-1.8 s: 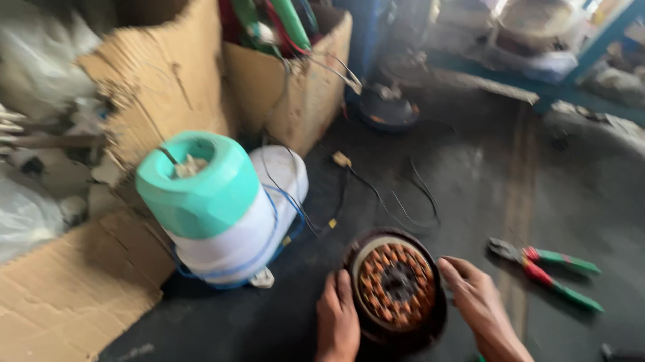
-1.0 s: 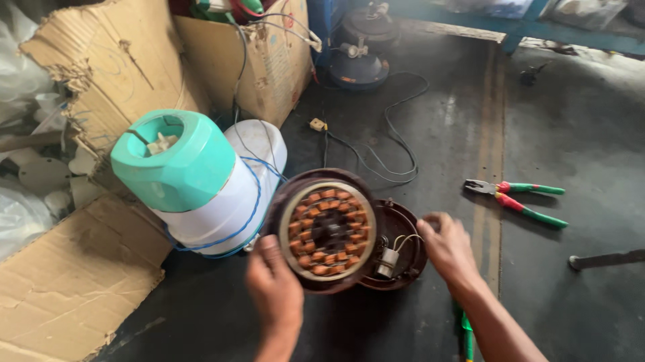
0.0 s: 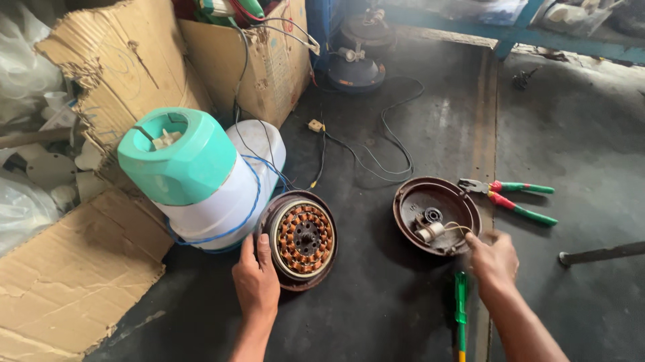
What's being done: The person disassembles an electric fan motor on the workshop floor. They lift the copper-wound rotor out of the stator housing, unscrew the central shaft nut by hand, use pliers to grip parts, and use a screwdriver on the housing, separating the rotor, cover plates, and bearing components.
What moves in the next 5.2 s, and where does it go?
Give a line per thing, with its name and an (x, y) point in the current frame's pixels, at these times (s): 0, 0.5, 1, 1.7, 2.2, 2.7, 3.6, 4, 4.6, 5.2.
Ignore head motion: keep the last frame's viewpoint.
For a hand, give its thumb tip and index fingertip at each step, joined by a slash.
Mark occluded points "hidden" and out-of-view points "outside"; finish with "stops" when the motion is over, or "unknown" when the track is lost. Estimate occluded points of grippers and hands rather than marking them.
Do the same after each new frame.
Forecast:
left hand: (264, 236)/(259, 231) (267, 255)/(247, 230) (286, 267)/(277, 239) (269, 254)/(258, 237) (267, 252)/(262, 240) (267, 253)/(263, 242) (267, 254)/(262, 243) (266, 254)/(258, 241) (261, 257)/(257, 243) (261, 274)/(243, 258)
right hand: (467, 232)/(480, 234) (298, 252)/(307, 246) (299, 268)/(314, 265) (323, 266)/(321, 257) (334, 264)/(338, 256) (309, 242)/(320, 232) (358, 287)/(374, 237) (377, 258)/(378, 253) (484, 181)/(490, 175) (461, 189)/(479, 201)

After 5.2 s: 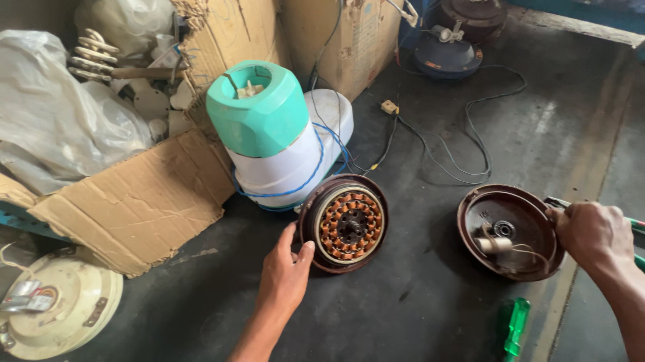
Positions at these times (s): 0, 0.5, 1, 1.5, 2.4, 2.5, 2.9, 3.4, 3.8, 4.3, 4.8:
red and green pliers: (560, 204) (560, 204) (560, 204) (594, 227) (395, 233) (401, 243) (395, 257) (383, 258) (384, 243) (389, 244) (397, 253)
left hand: (310, 242)/(295, 223) (310, 240)/(303, 231) (312, 241)/(304, 227) (311, 241)/(301, 226) (318, 248)/(306, 222) (314, 242)/(308, 223) (312, 234)/(308, 222) (322, 236)/(312, 222) (322, 236)/(314, 224) (333, 241)/(314, 220) (342, 244)/(317, 229)
right hand: (549, 209)/(569, 228) (524, 267)/(538, 271) (584, 232)/(588, 226) (576, 206)/(595, 241) (507, 286)/(458, 227) (455, 298)/(428, 239) (419, 315)/(413, 294) (429, 316)/(403, 274) (428, 295)/(409, 252) (440, 306)/(415, 258) (445, 316)/(418, 267)

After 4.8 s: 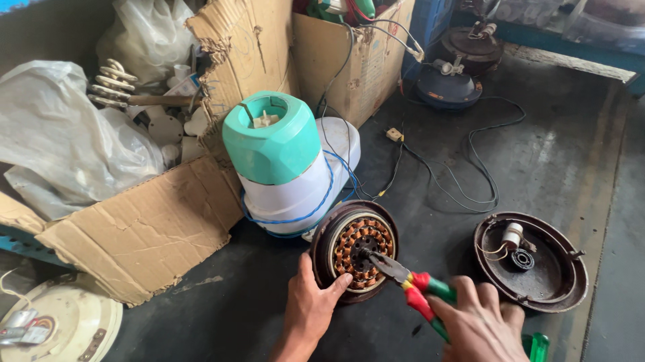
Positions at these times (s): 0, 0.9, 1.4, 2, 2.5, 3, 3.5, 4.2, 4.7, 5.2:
red and green pliers: (416, 288) (402, 278) (401, 278) (433, 291) (411, 281) (425, 284) (498, 279) (468, 300) stops
left hand: (350, 273)/(324, 257) (350, 274)/(326, 255) (350, 276)/(326, 252) (351, 274)/(325, 251) (349, 275)/(325, 253) (350, 273)/(326, 253) (349, 274)/(325, 257) (336, 263)/(322, 250) (315, 263)/(310, 237) (319, 229)/(315, 213)
right hand: (457, 351)/(427, 298) (441, 328)/(418, 288) (442, 329)/(418, 286) (476, 359)/(440, 299) (455, 326)/(426, 278) (463, 330)/(439, 290) (543, 329)/(514, 294) (465, 350)/(476, 306) (336, 292)/(362, 209) (325, 285)/(351, 207)

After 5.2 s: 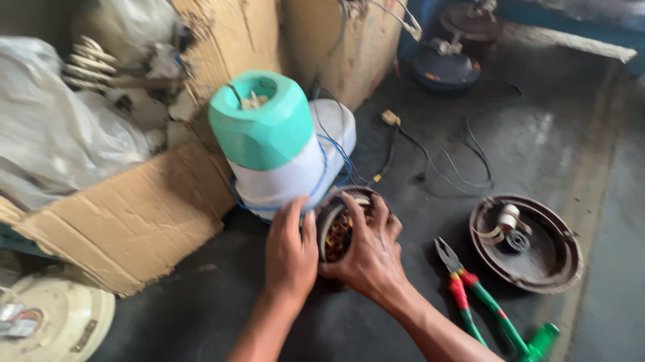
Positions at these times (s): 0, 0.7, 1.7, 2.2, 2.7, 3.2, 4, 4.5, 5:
fan motor with copper windings: (348, 231) (347, 235) (347, 284) (357, 290) (337, 296) (360, 259) (359, 258) (359, 262) (363, 263)
left hand: (313, 215)/(309, 199) (339, 181)/(346, 192) (340, 233)/(303, 220) (343, 243)/(317, 222) (320, 251)/(313, 250) (327, 267)/(328, 249) (358, 260)/(365, 270) (369, 266)/(374, 275) (375, 272)/(383, 278)
right hand: (320, 271)/(346, 192) (317, 275)/(339, 193) (352, 318)/(367, 284) (392, 294)/(399, 278) (364, 265)/(363, 287) (373, 248)/(380, 252) (376, 273)/(372, 293) (382, 295)/(387, 290) (385, 275)/(384, 277)

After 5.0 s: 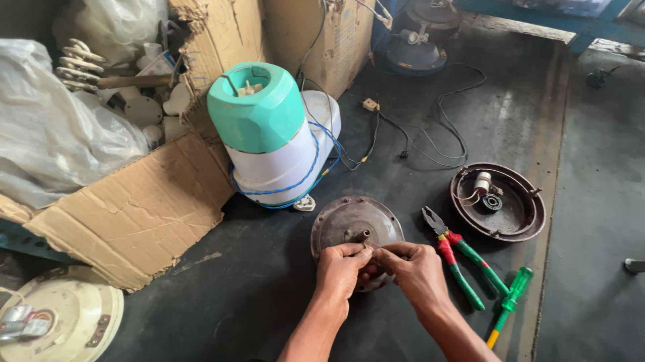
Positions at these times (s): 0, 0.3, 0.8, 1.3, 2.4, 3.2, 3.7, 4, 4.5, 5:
left hand: (369, 248)/(376, 253) (370, 243)/(372, 246) (372, 237)/(375, 238) (367, 229)/(368, 218) (359, 225)/(367, 212) (373, 221)/(366, 206) (380, 225)/(380, 215) (359, 215)/(368, 208) stops
right hand: (378, 249)/(377, 252) (388, 250)/(389, 247) (381, 256)/(394, 227) (385, 249)/(384, 255) (392, 229)/(393, 215) (386, 217)/(383, 211) (388, 220)/(385, 216) (387, 223)/(384, 217) (378, 234)/(370, 229) (387, 216)/(382, 214)

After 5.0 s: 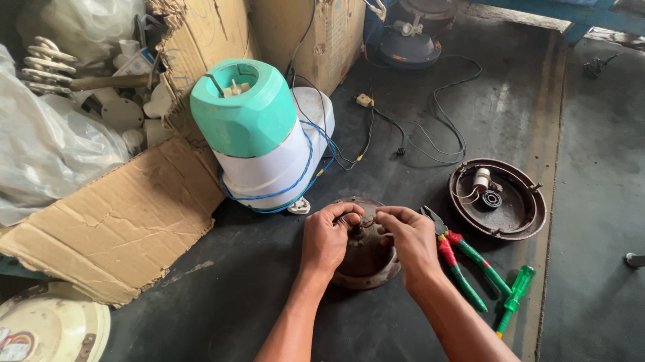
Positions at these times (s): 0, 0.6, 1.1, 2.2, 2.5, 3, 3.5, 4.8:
right hand: (382, 215)/(377, 213) (373, 224)/(386, 213) (436, 250)/(449, 235) (373, 234)/(374, 238) (374, 234)/(373, 238) (370, 217)/(366, 217) (367, 218)/(370, 213) (371, 226)/(368, 224)

